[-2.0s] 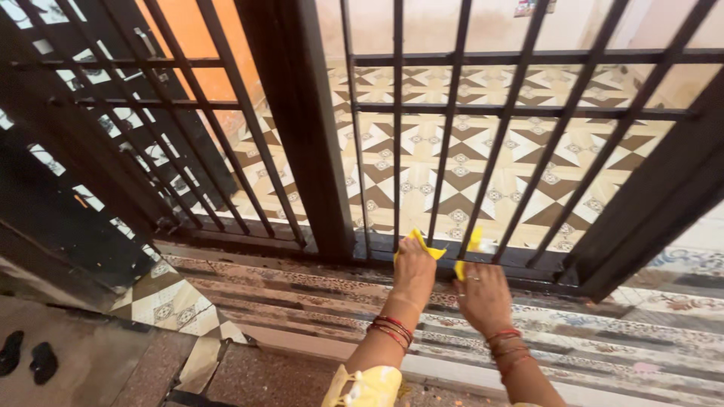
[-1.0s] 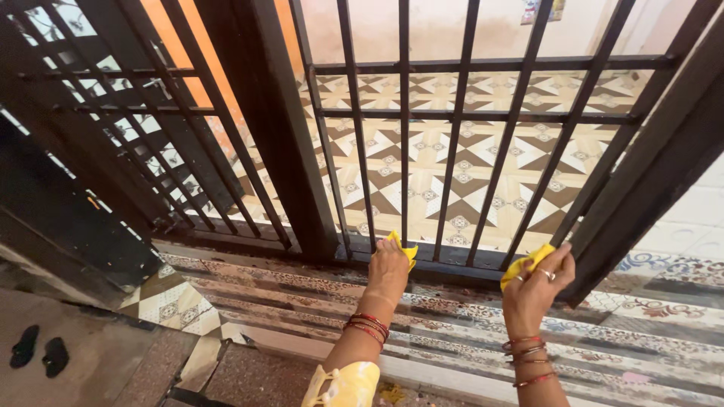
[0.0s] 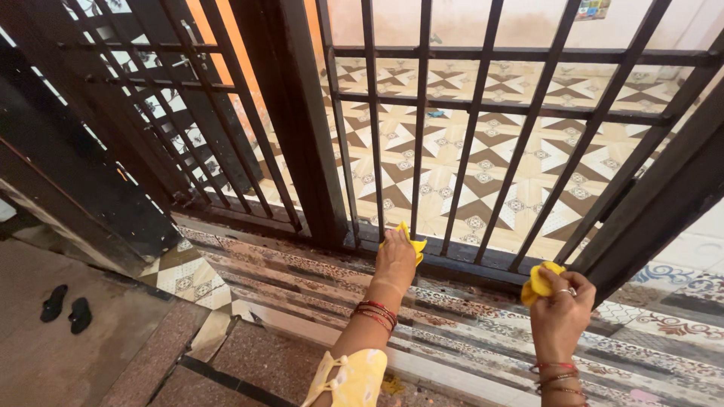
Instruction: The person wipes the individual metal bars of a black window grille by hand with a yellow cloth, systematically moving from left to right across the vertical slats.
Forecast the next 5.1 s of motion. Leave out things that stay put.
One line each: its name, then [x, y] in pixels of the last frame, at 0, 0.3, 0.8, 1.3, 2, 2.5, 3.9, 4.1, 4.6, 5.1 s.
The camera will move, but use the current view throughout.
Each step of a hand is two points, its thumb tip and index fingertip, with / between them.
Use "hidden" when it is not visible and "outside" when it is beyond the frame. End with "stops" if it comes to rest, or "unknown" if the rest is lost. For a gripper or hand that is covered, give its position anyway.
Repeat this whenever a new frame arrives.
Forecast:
yellow cloth: [412, 243] [413, 243] [413, 239] [416, 244] [414, 245] [415, 242] [427, 193] [412, 195] stops
yellow cloth: [541, 282] [545, 227] [515, 272] [478, 240] [435, 225] [440, 255] [479, 266] [517, 253] [508, 266] [601, 258]
left hand: [404, 249]/[399, 229] [406, 244]/[401, 231] [407, 250]/[401, 233] [411, 250]/[405, 234] [411, 251]/[407, 235] [414, 251]/[409, 233] [426, 201]/[418, 185] [425, 183]/[428, 192] stops
right hand: [546, 288]/[544, 268] [529, 243]/[534, 226] [502, 268]/[529, 263] [468, 254]/[466, 234] [432, 236]/[428, 218] [441, 272]/[433, 257] [474, 277]/[472, 263] [510, 266]/[521, 249] [504, 282]/[502, 263] [577, 265]/[593, 270]

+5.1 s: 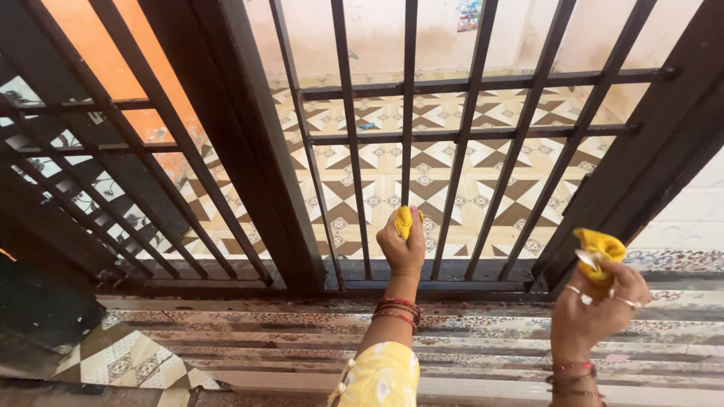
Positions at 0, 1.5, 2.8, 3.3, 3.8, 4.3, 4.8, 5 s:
yellow cloth: [598, 254] [378, 263] [560, 272] [530, 259] [513, 229] [500, 262] [477, 225] [473, 234]
right hand: [577, 264]/[595, 267] [355, 301]/[365, 276] [560, 291]/[574, 272] [531, 267]/[543, 257] [510, 243]/[525, 223] [500, 273]/[509, 263] [470, 232]/[480, 221] [467, 241]/[474, 236]

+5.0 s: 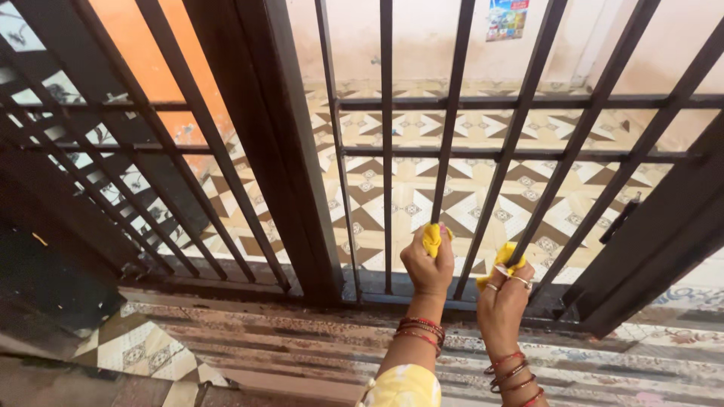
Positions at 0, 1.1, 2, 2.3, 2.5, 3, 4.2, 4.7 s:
yellow cloth: [432, 240] [435, 240] [373, 265] [394, 246] [394, 248] [390, 288] [386, 289] [396, 271]
yellow cloth: [506, 259] [465, 269] [465, 271] stops
left hand: [442, 226]/[442, 230] [445, 227]/[445, 230] [379, 263]/[362, 256] [403, 238]/[393, 234] [402, 239]/[396, 236] [396, 294]/[382, 274] [394, 290]/[370, 270] [403, 267]/[396, 263]
right hand: [499, 266]/[506, 261] [457, 276]/[468, 264] [456, 257]/[461, 275] [461, 260]/[461, 274] stops

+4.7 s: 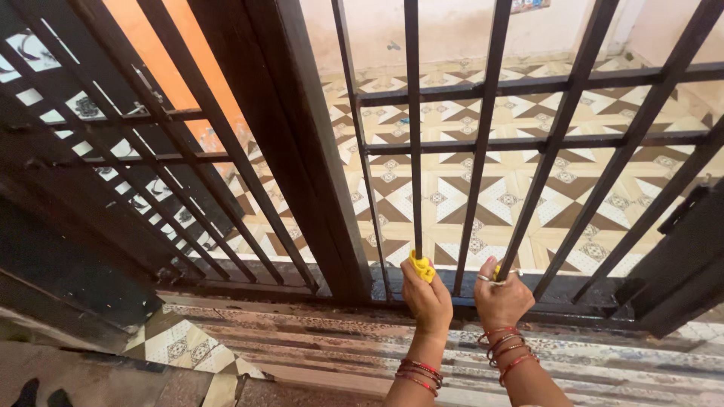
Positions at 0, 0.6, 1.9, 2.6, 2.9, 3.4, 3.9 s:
yellow cloth: [422, 268] [456, 284] [461, 253] [459, 250] [461, 250] [458, 251] [455, 248]
yellow cloth: [499, 270] [493, 270] [500, 256] [548, 247] [545, 275] [633, 279] [574, 273]
left hand: [429, 263]/[421, 259] [465, 288]/[439, 262] [474, 240]/[473, 242] [475, 238]/[474, 242] [477, 239]/[475, 240] [472, 238]/[473, 242] [470, 235]/[467, 233]
right hand: [490, 257]/[492, 275] [486, 258]/[489, 277] [501, 256]/[501, 257] [535, 261]/[557, 250] [534, 280]/[544, 276] [615, 279]/[634, 274] [579, 273]/[588, 275]

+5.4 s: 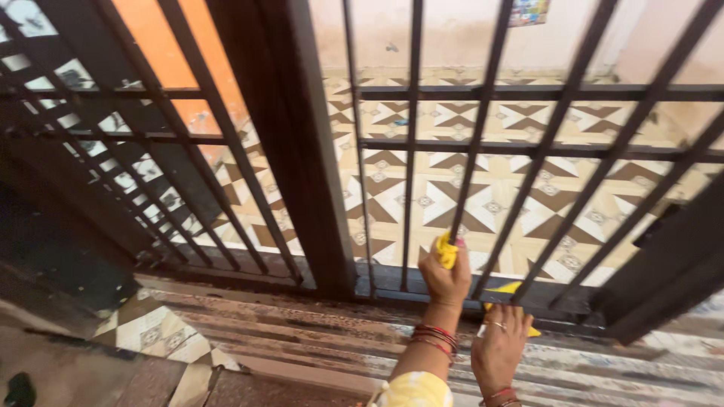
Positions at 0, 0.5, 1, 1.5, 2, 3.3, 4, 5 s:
yellow cloth: [511, 300] [390, 274] [533, 308] [611, 349] [577, 340] [632, 281] [578, 308] [534, 313]
right hand: [489, 325]/[495, 304] [372, 308]/[378, 279] [512, 323]/[506, 305] [622, 356]/[630, 343] [584, 333]/[590, 331] [605, 285]/[611, 263] [560, 313]/[557, 298] [519, 315]/[517, 297]

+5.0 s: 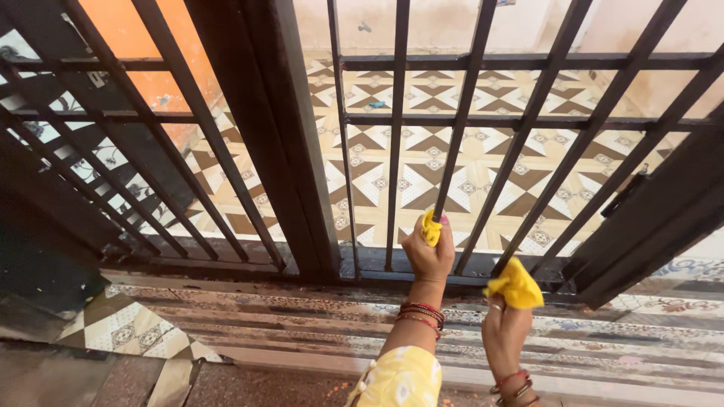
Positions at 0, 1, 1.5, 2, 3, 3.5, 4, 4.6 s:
yellow cloth: [515, 286] [473, 290] [392, 284] [515, 284] [613, 247] [564, 276] [562, 252] [527, 223]
right hand: [500, 289]/[498, 271] [457, 298]/[463, 274] [407, 292]/[411, 275] [527, 301]/[529, 278] [603, 264]/[611, 255] [556, 285]/[563, 279] [540, 265]/[552, 262] [515, 242]/[520, 230]

